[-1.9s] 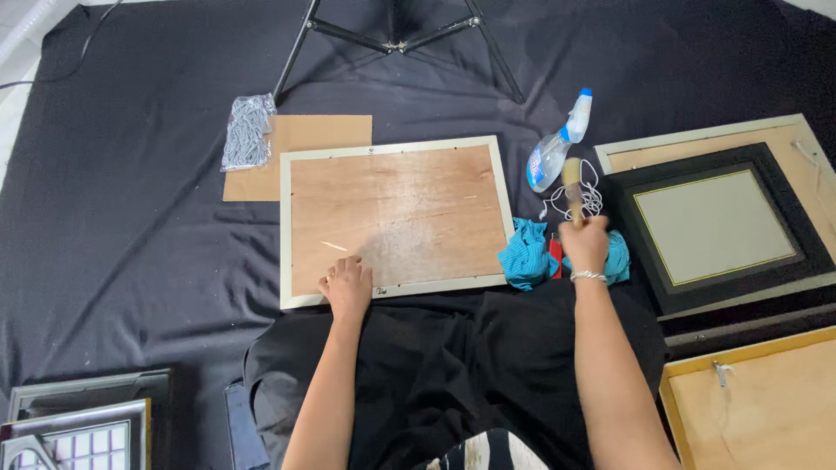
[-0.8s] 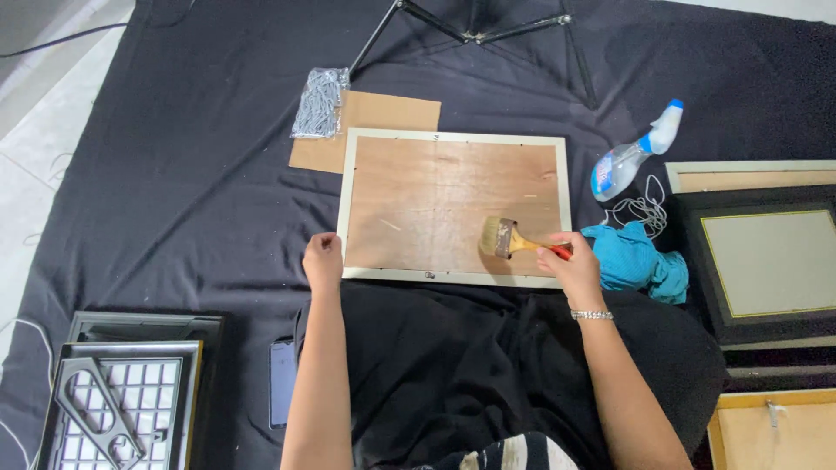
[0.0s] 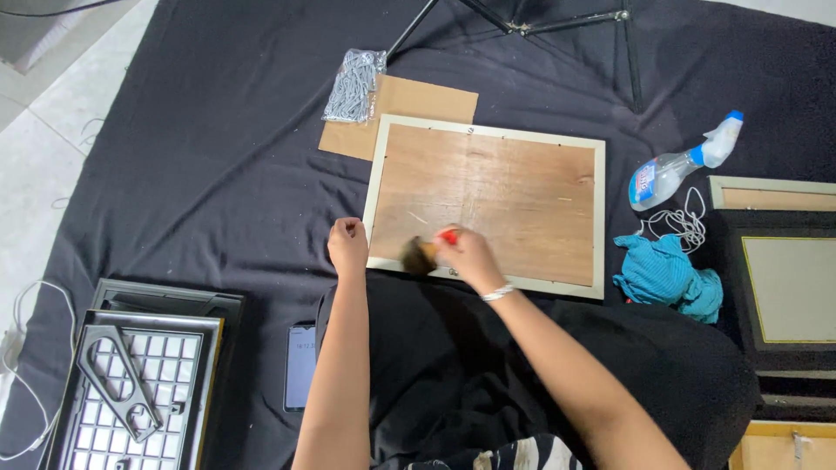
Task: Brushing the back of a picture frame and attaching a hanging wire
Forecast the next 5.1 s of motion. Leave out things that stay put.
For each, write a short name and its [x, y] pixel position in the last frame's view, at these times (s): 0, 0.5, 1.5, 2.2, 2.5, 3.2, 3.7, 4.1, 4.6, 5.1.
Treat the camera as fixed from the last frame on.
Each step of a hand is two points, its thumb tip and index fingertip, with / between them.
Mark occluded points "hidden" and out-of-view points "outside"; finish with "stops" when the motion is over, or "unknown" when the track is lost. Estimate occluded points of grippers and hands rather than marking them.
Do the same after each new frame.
paintbrush with red-tipped wooden handle: [427, 251] [656, 253] [402, 217] [611, 200] [461, 182] [538, 182] [561, 155] [382, 138] [492, 140] [595, 138]
left hand: [359, 226]/[357, 225] [362, 227]/[361, 226] [358, 222]/[348, 222] [379, 234]/[362, 226] [384, 238]/[366, 229] [386, 242]/[363, 229] stops
right hand: [437, 240]/[436, 238] [648, 247]/[657, 251] [404, 205]/[413, 215] [608, 196]/[612, 203] [457, 181]/[465, 168] [557, 168]/[555, 190] [557, 152]/[567, 149] [379, 129]/[387, 132] [508, 123]/[513, 128] [592, 132]/[601, 132]

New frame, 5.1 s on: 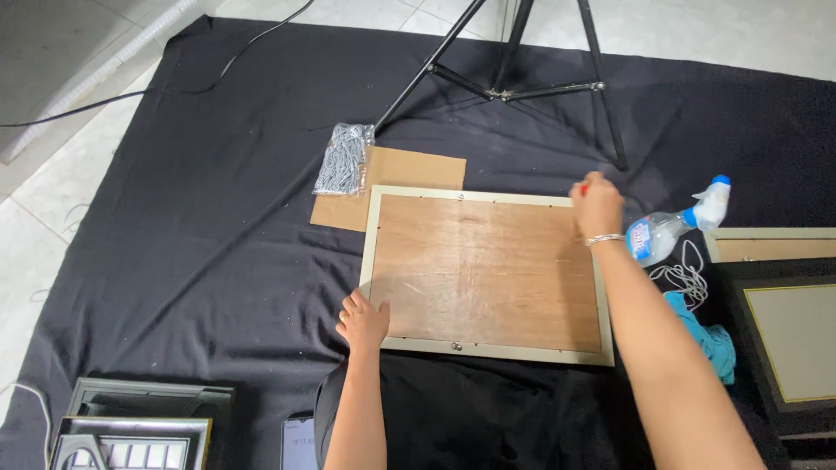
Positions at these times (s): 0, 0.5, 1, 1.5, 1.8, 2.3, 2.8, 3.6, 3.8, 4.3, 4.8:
paintbrush with red-tipped wooden handle: [581, 191] [385, 179] [499, 195] [601, 201] [608, 243] [647, 344] [515, 346] [387, 322] [387, 292] [395, 180] [457, 193]
left hand: [386, 302]/[360, 294] [386, 302]/[361, 294] [386, 304]/[359, 293] [382, 300]/[357, 290] [381, 298]/[357, 288] [377, 302]/[356, 290] [363, 298]/[343, 289] [328, 296]/[320, 291] [334, 294]/[326, 289] [340, 292]/[335, 287] [342, 294]/[337, 289]
right hand: [578, 185]/[587, 184] [388, 180]/[388, 172] [506, 200]/[503, 189] [606, 188]/[613, 190] [619, 227]/[627, 235] [646, 335]/[649, 335] [511, 346]/[514, 340] [389, 304]/[395, 303] [392, 272]/[397, 277] [397, 170]/[404, 171] [469, 177]/[473, 182]

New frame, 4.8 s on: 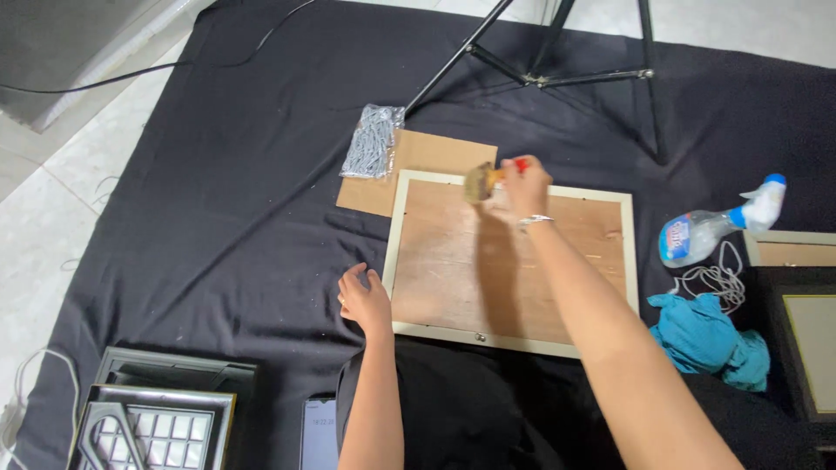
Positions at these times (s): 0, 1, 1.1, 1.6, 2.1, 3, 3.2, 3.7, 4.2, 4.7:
paintbrush with red-tipped wooden handle: [492, 178] [407, 185] [395, 192] [593, 237] [581, 237] [548, 274] [653, 296] [530, 286] [410, 289] [564, 323]
right hand: [506, 162]/[510, 167] [403, 174]/[409, 180] [401, 176]/[408, 189] [613, 219]/[619, 226] [577, 229]/[585, 244] [563, 262]/[567, 284] [672, 281]/[681, 292] [521, 283]/[532, 273] [414, 280]/[422, 286] [584, 311]/[584, 317]

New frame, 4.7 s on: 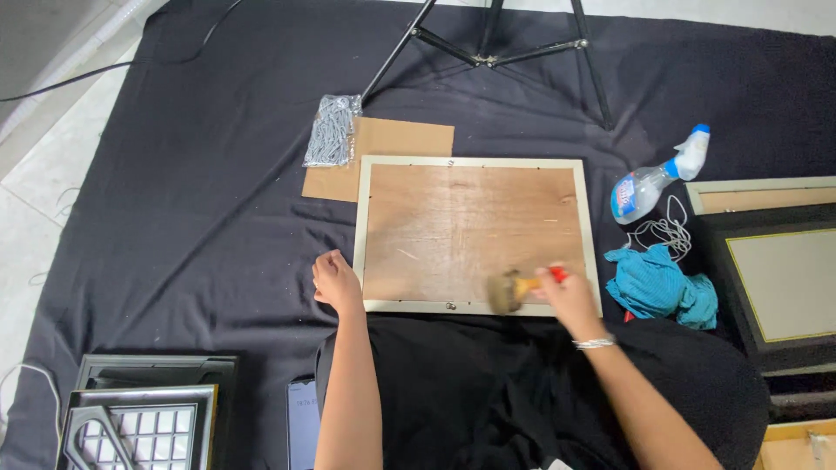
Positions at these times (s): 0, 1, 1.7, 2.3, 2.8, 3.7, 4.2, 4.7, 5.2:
paintbrush with red-tipped wooden handle: [521, 286] [377, 290] [585, 283] [591, 240] [571, 142] [526, 227] [499, 157] [491, 287] [454, 206]
left hand: [335, 254]/[339, 255] [334, 255]/[339, 255] [341, 258]/[342, 257] [341, 260]/[340, 260] [338, 259]/[342, 260] [347, 256]/[348, 256] [353, 256]/[355, 257] [353, 255]/[358, 255] [357, 253]/[361, 253]
right hand: [538, 272]/[540, 279] [376, 284]/[385, 289] [601, 271]/[600, 270] [607, 218]/[606, 213] [582, 139]/[591, 133] [537, 209]/[540, 207] [502, 158]/[511, 153] [490, 289]/[498, 282] [462, 188]/[466, 187]

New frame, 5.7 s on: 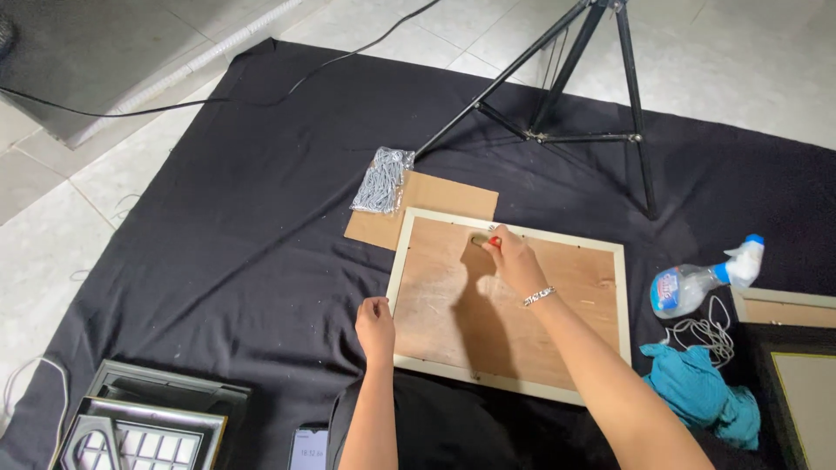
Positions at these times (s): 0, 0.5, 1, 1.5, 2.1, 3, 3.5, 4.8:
paintbrush with red-tipped wooden handle: [485, 240] [472, 367] [436, 265] [435, 241] [421, 317] [540, 226] [639, 293] [657, 348]
left hand: [382, 304]/[387, 305] [381, 304]/[387, 303] [383, 301]/[392, 301] [382, 301]/[389, 300] [376, 297]/[386, 295] [380, 302]/[385, 301] [395, 321]/[382, 301] [368, 340]/[364, 334]
right hand: [484, 245]/[494, 244] [471, 364]/[480, 355] [445, 255]/[448, 245] [440, 251]/[440, 242] [423, 296]/[430, 292] [559, 212]/[565, 210] [662, 273]/[672, 279] [664, 345]/[663, 332]

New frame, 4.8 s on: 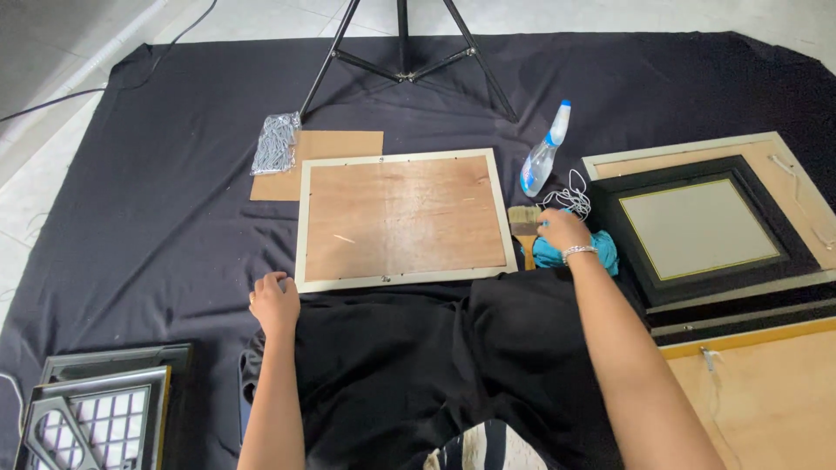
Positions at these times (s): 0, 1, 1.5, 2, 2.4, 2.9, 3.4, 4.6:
white hanging cord: [570, 198] [573, 198] [589, 184] [502, 226] [463, 224] [449, 211] [428, 226] [418, 163]
left hand: [288, 282]/[284, 278] [328, 286]/[298, 287] [327, 282]/[300, 276] [397, 290]/[395, 257] [379, 270]/[386, 263] [346, 248]/[348, 252] [340, 242]/[335, 245] [390, 260]/[395, 258]
right hand: [540, 229]/[540, 221] [561, 203]/[571, 205] [606, 170]/[628, 153] [394, 283]/[385, 277] [482, 213]/[473, 210] [512, 204]/[507, 195] [452, 233]/[451, 225] [403, 280]/[406, 269]

